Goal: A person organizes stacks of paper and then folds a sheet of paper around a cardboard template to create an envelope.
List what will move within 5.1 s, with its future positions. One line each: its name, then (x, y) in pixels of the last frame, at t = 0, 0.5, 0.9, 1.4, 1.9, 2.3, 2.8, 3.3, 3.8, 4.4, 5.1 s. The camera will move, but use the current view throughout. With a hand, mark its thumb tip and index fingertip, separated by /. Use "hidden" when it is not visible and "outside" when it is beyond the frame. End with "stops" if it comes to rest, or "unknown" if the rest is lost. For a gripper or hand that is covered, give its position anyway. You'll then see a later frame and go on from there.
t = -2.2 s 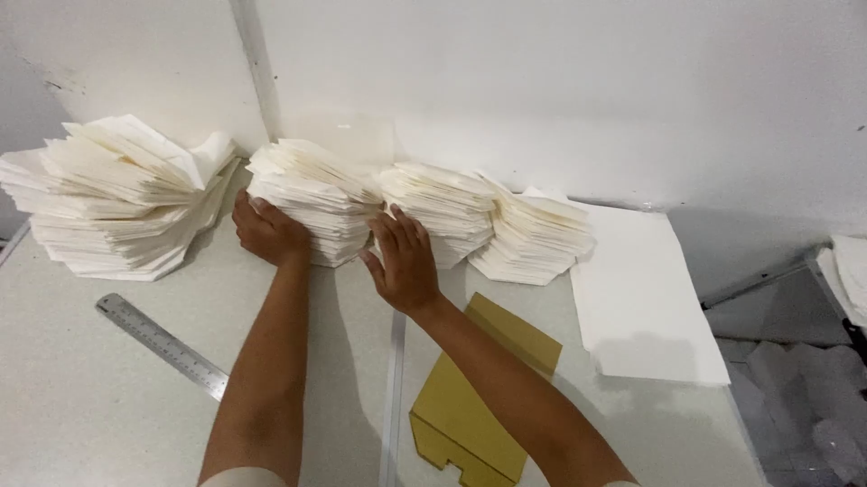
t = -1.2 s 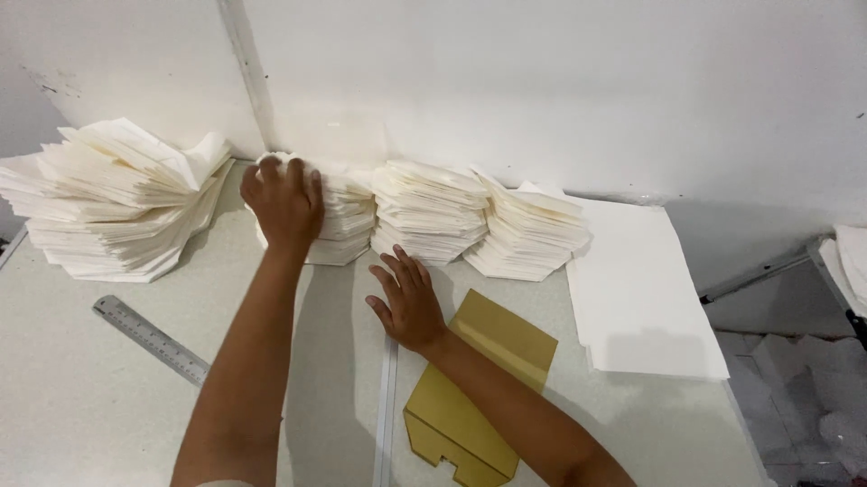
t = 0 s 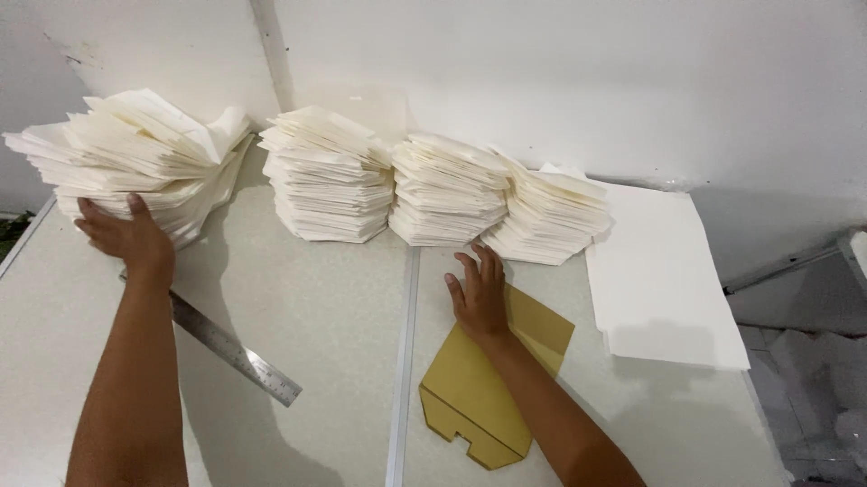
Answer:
large fanned stack of folded white envelopes: (142, 166) (143, 164) (145, 171) (158, 168) (158, 164) (158, 155) (159, 153) (160, 142) (156, 146) (169, 149) (186, 165)
left hand: (126, 195)/(81, 201) (67, 175)/(48, 191) outside/(11, 149) (57, 143)/(56, 152) (72, 149)/(76, 153) (72, 143)/(91, 141) (87, 173)/(76, 170) (98, 170)/(78, 171) (45, 125)/(71, 131) (88, 126)/(91, 133) (98, 111)/(92, 113)

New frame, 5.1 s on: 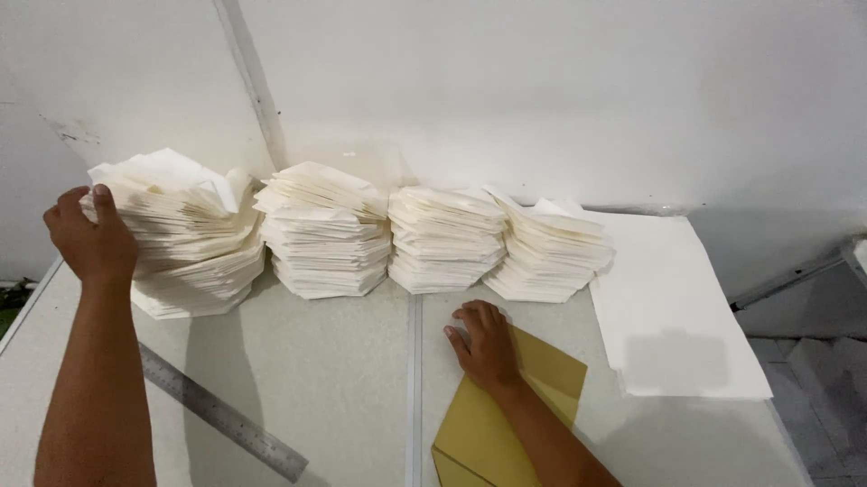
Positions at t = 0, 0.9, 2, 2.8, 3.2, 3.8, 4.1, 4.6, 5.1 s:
yellow-brown cardboard template: (508, 415) (500, 433) (501, 436) (505, 444) (505, 444) (505, 444) (505, 444) (505, 444) (502, 482)
white paper sheet: (672, 302) (672, 302) (672, 302) (669, 291) (671, 291) (555, 300) (460, 350) (457, 348) (433, 342)
left hand: (96, 190)/(90, 191) (482, 372)/(479, 334) (484, 381)/(476, 345) (484, 382)/(476, 346) (483, 384)/(477, 347) (450, 337)/(452, 318) (376, 308)/(400, 308) (370, 312)/(351, 298) (472, 359)/(451, 319)
right hand: (450, 329)/(456, 317) (474, 454)/(486, 397) (655, 330)/(683, 323) (689, 335)/(743, 308) (722, 326)/(738, 324) (541, 372)/(537, 372) (464, 441)/(470, 441) (491, 445)/(496, 449) (537, 421)/(534, 363)

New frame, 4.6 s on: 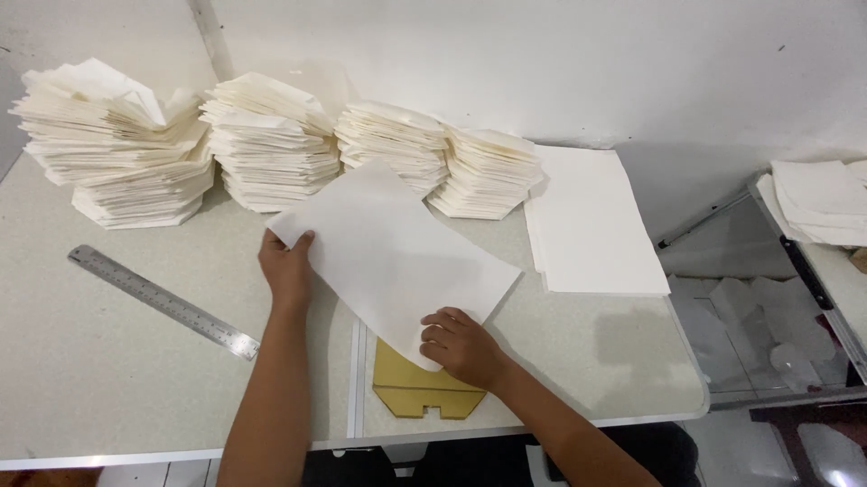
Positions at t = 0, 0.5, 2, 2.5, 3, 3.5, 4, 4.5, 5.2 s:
yellow-brown cardboard template: (423, 377) (428, 371) (458, 254) (432, 266) (424, 279) (422, 280) (428, 281) stops
white paper sheet: (393, 262) (371, 257) (404, 314) (436, 300) stops
left hand: (311, 233)/(294, 221) (409, 276)/(392, 244) (451, 325)/(423, 281) (389, 299)/(400, 277) (399, 311)/(384, 254) (399, 348)/(397, 254) (402, 350)/(390, 280) (406, 357)/(393, 284) (405, 364)/(396, 296)
right hand: (422, 346)/(427, 350) (466, 327)/(464, 277) (486, 242)/(518, 212) (458, 256)/(471, 240) (460, 267)/(471, 264) (462, 278)/(473, 263) (470, 298)/(477, 281) (464, 315)/(476, 289) (465, 344)/(478, 298)

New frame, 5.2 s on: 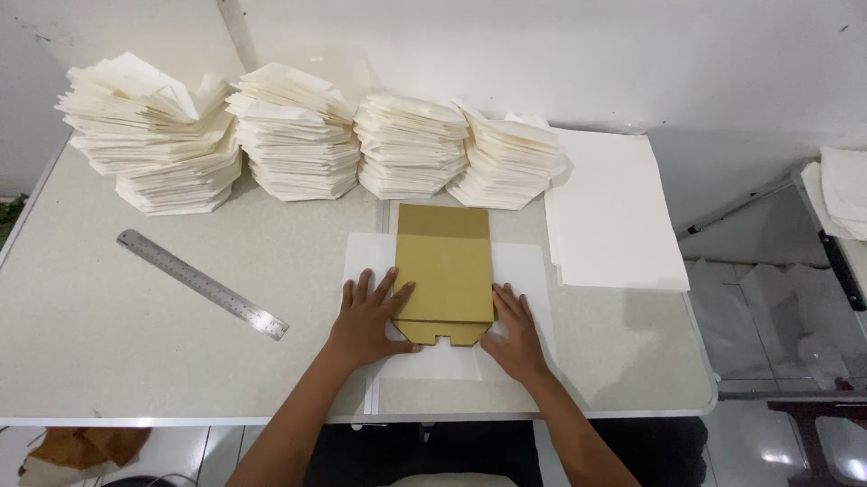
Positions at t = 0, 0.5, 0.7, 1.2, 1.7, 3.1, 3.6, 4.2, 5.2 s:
yellow-brown cardboard template: (443, 275) (445, 275) (446, 263) (449, 250) stops
white paper sheet: (447, 306) (447, 306) (447, 306) (447, 306) (447, 306) (454, 307) (461, 309) (457, 307) (474, 307)
left hand: (419, 350)/(412, 285) (423, 342)/(386, 267) (420, 343)/(400, 275) (421, 338)/(409, 278) (426, 339)/(412, 282) (392, 309)/(373, 296) (399, 306)/(392, 303) (398, 274)/(356, 232) (415, 285)/(405, 294)
right hand: (477, 332)/(492, 288) (494, 292)/(500, 256) (508, 219)/(513, 222) (485, 283)/(492, 259) (479, 291)/(492, 265) (478, 307)/(491, 279) stops

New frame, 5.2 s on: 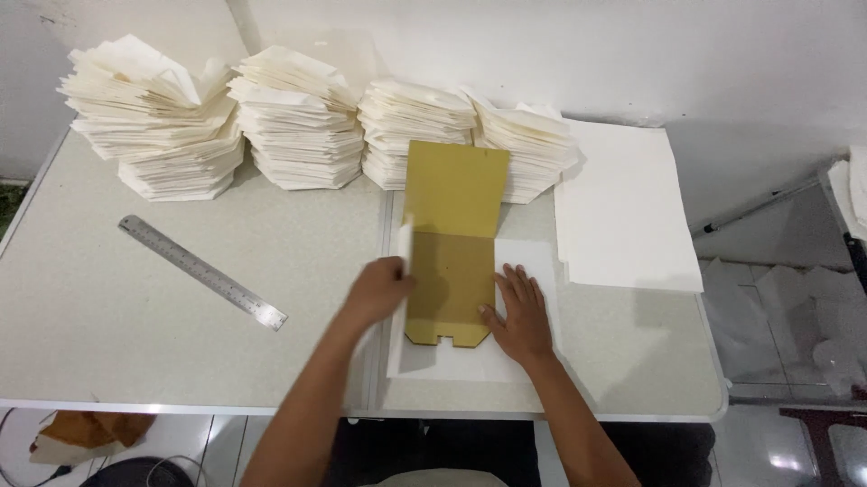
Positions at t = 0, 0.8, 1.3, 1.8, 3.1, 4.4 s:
white paper sheet: (473, 306) (477, 308) (477, 308) (477, 318) (476, 324) (475, 326)
left hand: (415, 279)/(405, 288) (447, 300)/(442, 300) (457, 298)/(436, 242) (460, 317)/(439, 256) (456, 330)/(440, 266) (455, 332)/(440, 268)
right hand: (482, 303)/(495, 275) (505, 312)/(495, 278) (503, 319)/(496, 278) (466, 368)/(495, 287) (471, 366)/(490, 298) (504, 282)/(498, 234)

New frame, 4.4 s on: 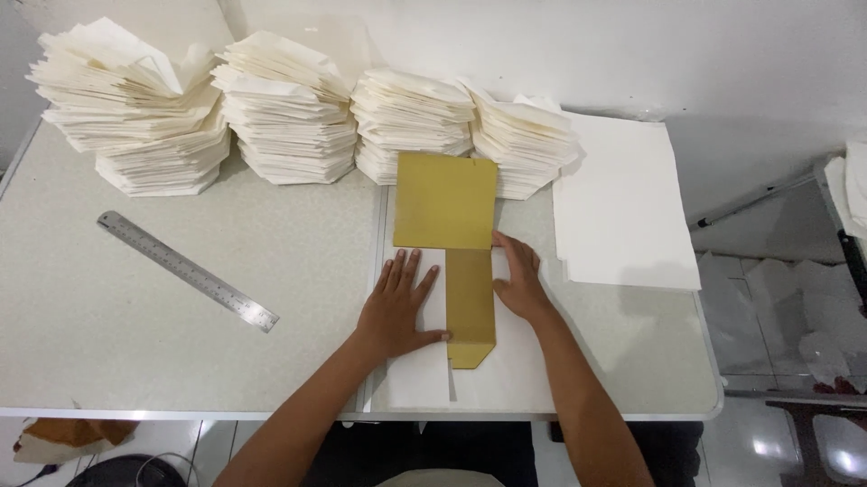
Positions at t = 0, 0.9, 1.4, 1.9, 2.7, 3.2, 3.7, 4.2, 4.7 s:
left hand: (453, 334)/(437, 268) (450, 337)/(437, 270) (449, 341)/(437, 270) (451, 338)/(436, 267) (448, 324)/(436, 255) (444, 318)/(435, 256) (427, 313)/(435, 256) (443, 320)/(435, 257) (446, 322)/(433, 258)
right hand: (502, 282)/(496, 232) (488, 301)/(486, 244) (492, 283)/(505, 223) (485, 229)/(479, 229) (487, 263)/(494, 234) (421, 329)/(428, 260) (378, 370)/(425, 284) (456, 331)/(501, 285) (496, 319)/(553, 279)

